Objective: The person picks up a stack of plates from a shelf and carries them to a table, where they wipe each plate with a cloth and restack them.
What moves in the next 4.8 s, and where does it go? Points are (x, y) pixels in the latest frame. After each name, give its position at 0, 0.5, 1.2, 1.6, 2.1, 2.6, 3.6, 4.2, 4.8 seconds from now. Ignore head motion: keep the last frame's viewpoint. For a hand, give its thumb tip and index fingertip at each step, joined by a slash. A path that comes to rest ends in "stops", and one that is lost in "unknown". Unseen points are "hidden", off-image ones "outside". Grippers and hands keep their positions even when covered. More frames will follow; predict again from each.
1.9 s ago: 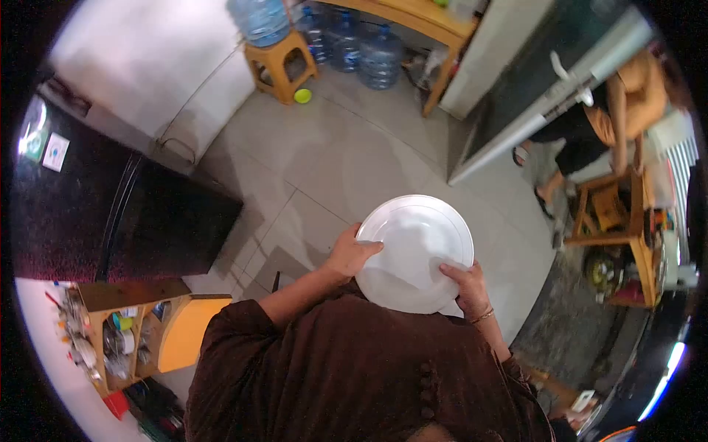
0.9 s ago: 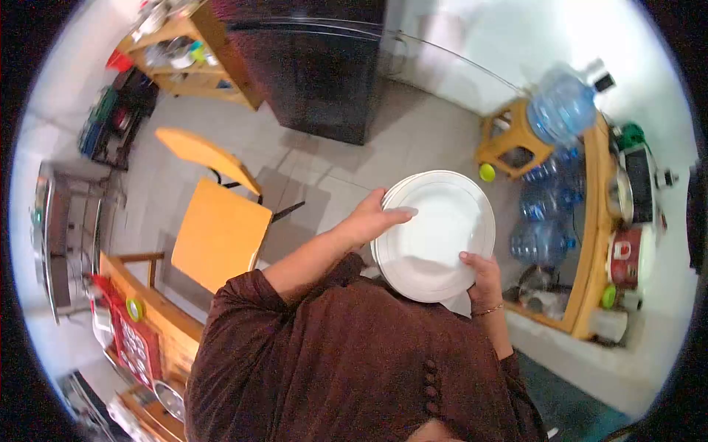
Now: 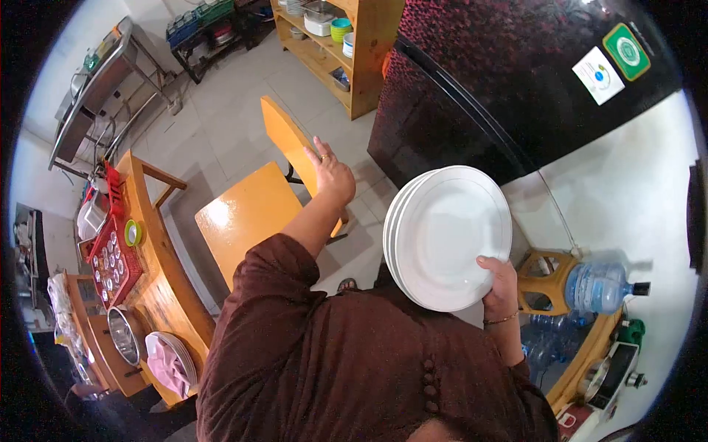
stack of white plates: (449, 238) (409, 160) (297, 91) (271, 64) (262, 29) (254, 13) (270, 19) (252, 50) (266, 49)
yellow wooden chair: (265, 201) (221, 206) (195, 191) (188, 167) (230, 110) stops
square steel pan: (319, 10) (319, 10) (319, 10) (319, 10) (319, 10) (319, 10) (319, 10) (317, 12) (293, 14)
left hand: (343, 182)/(332, 169) (262, 201)/(257, 195) (250, 198)/(249, 196) (226, 142)/(224, 137) (224, 74)/(222, 73) (231, 11)/(241, 20) (278, 6)/(276, 22) (311, 13)/(312, 16) (282, 17)/(285, 17)
right hand: (482, 260)/(477, 241) (446, 164)/(436, 151) (323, 83)/(320, 77) (289, 53)/(288, 51) (278, 20)/(277, 20) (265, 11)/(271, 11) (265, 20)/(279, 24) (243, 51)/(254, 60) (256, 48)/(266, 56)

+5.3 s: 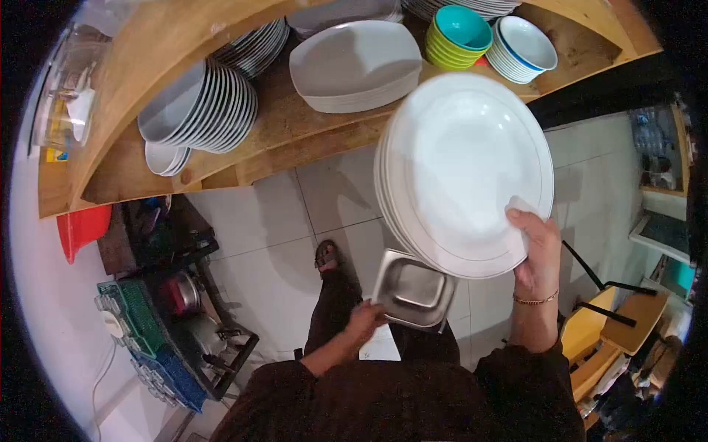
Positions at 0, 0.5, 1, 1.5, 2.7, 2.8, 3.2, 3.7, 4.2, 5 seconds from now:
stack of white plates: (467, 175) (370, 135) (329, 45) (284, 7) (221, 14) (219, 14) hidden hidden hidden hidden
square steel pan: (414, 290) (429, 284) (429, 287) (424, 282) (421, 278) (424, 278) (427, 276) (418, 270) (375, 258) (347, 44)
left hand: (384, 307)/(386, 304) (402, 301)/(403, 300) (407, 302)/(404, 302) (405, 297)/(400, 298) (399, 297)/(396, 293) (401, 297)/(397, 291) (404, 294)/(400, 289) (393, 288)/(394, 286) (352, 286)/(351, 280) (308, 102)/(304, 87)
right hand: (514, 211)/(506, 193) (422, 160)/(422, 147) (365, 55)/(373, 43) outside outside outside outside (192, 79)/(201, 70) (387, 277)/(420, 226) (402, 9)/(407, 1)

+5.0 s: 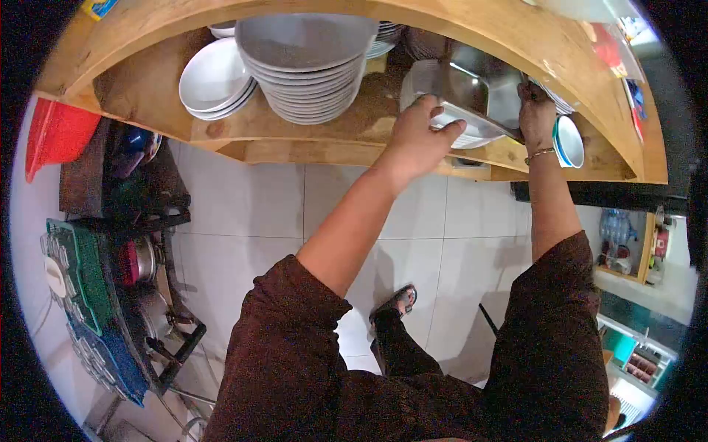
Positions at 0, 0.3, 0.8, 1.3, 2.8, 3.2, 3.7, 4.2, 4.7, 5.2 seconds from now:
square steel pan: (481, 91) (496, 86) (495, 99) stops
large white bowl: (306, 40) (306, 40) (297, 45) (313, 53) (158, 90) (170, 83) (185, 72) (194, 68) (186, 71) (152, 75)
large white bowl: hidden hidden hidden hidden (254, 66) (254, 66) (254, 66) (254, 66) (254, 66) (303, 56)
left hand: (459, 127)/(447, 107) (320, 127)/(311, 113) (286, 38)/(267, 42) (281, 45)/(274, 36) (185, 103)/(170, 108) (204, 102)/(182, 115) (206, 91)/(182, 97) (212, 92)/(190, 91) (197, 90)/(177, 94) (272, 61)/(252, 49)
right hand: (520, 85)/(523, 80) (524, 83)/(535, 69) (338, 31)/(348, 32) (341, 48)/(347, 36) (189, 39)/(190, 14) (179, 23)/(183, 0) (181, 31)/(183, 10) (185, 33)/(186, 13) (206, 27)/(207, 8) (337, 58)/(366, 28)

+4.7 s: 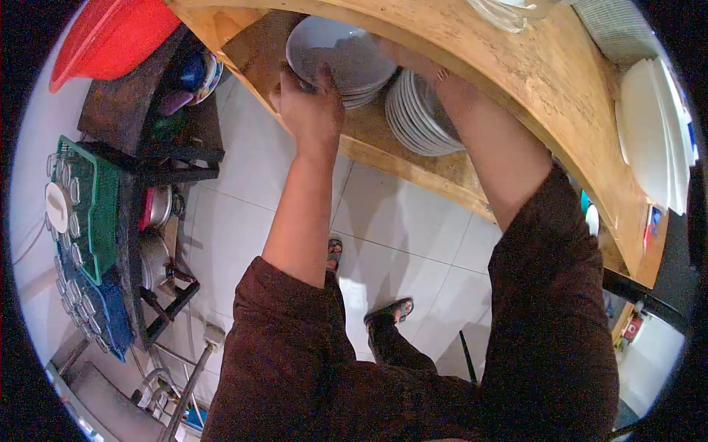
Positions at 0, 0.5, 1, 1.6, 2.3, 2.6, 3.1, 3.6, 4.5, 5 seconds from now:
large white bowl: (436, 108) (459, 107) (464, 106) (342, 50) (342, 53) (344, 62) stops
left hand: (321, 71)/(291, 62) (425, 91)/(406, 66) (409, 80)/(403, 63) (306, 68)/(295, 64) (344, 71)/(287, 55) (397, 98)/(364, 57) (508, 217)/(472, 194) (537, 233)/(509, 213) unknown
right hand: (370, 14)/outside (480, 121)/(509, 105) (501, 110)/(512, 99) (394, 26)/(406, 11) (403, 92)/(411, 73) (432, 255)/(435, 244) (590, 245)/(574, 233) (564, 253)/(566, 241) (489, 406)/(485, 404) (502, 401)/(495, 399)

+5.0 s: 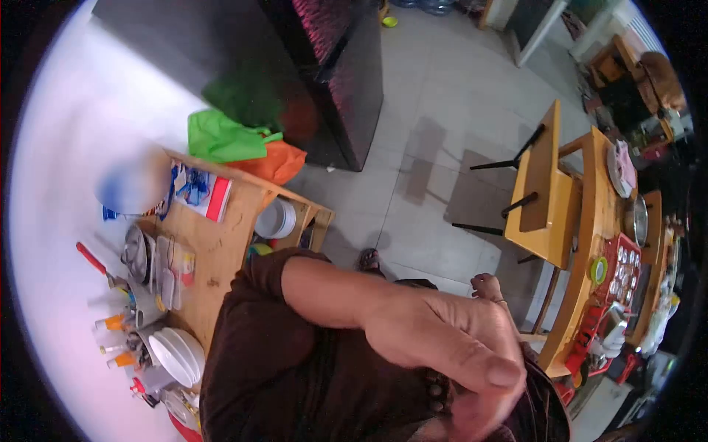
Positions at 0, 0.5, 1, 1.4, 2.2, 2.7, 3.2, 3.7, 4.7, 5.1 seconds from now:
small white bowl: (271, 218) (271, 218) (271, 218) (271, 218) (281, 232) (303, 252) (389, 312) (491, 287) (562, 116) (572, 84)
left hand: (516, 387)/(465, 437) (368, 303)/(360, 299) (348, 354)/(345, 357) (319, 375)/(316, 372) (303, 367)/(305, 366) (294, 349)/(297, 350) (353, 294)/(366, 291) (466, 272)/(471, 267) (540, 97)/(545, 106) (551, 71)/(556, 78)
right hand: (471, 280)/(474, 279) (484, 260)/(485, 260) (398, 269)/(398, 263) (293, 222)/(302, 217) (285, 208)/(288, 206) (316, 246)/(321, 239) (409, 306)/(412, 296) (505, 297)/(501, 284) (573, 138)/(561, 137) (584, 101)/(574, 100)

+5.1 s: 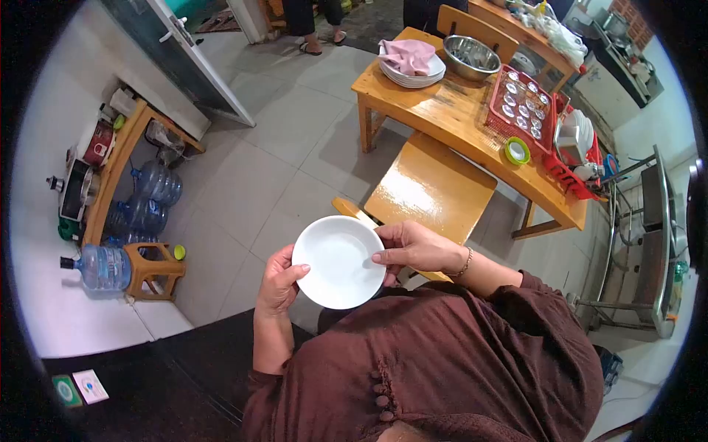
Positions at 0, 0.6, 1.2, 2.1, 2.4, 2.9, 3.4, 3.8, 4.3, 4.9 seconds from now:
yellow wooden chair: (426, 197) (426, 197) (426, 197) (426, 197) (426, 197) (426, 197) (426, 197) (426, 197) (427, 208) (426, 215)
small white bowl: (338, 262) (251, 149) (280, 77) (353, 10) (390, 10) (411, 30) (415, 39) stops
left hand: (307, 268)/(313, 245) (241, 165)/(251, 152) (270, 92)/(280, 89) (342, 22)/(347, 22) (380, 20)/(382, 20) (402, 39)/(404, 38) (408, 46)/(407, 46) (408, 47)/(406, 50) (343, 60)/(341, 58) (327, 82)/(328, 82)
right hand: (372, 258)/(360, 254) (277, 159)/(287, 161) (299, 91)/(301, 96) (367, 37)/(369, 46) (409, 45)/(410, 53) (410, 72)/(410, 80) (389, 84)/(388, 92) (385, 118)/(388, 128) (394, 216)/(398, 228) (366, 233)/(368, 239)

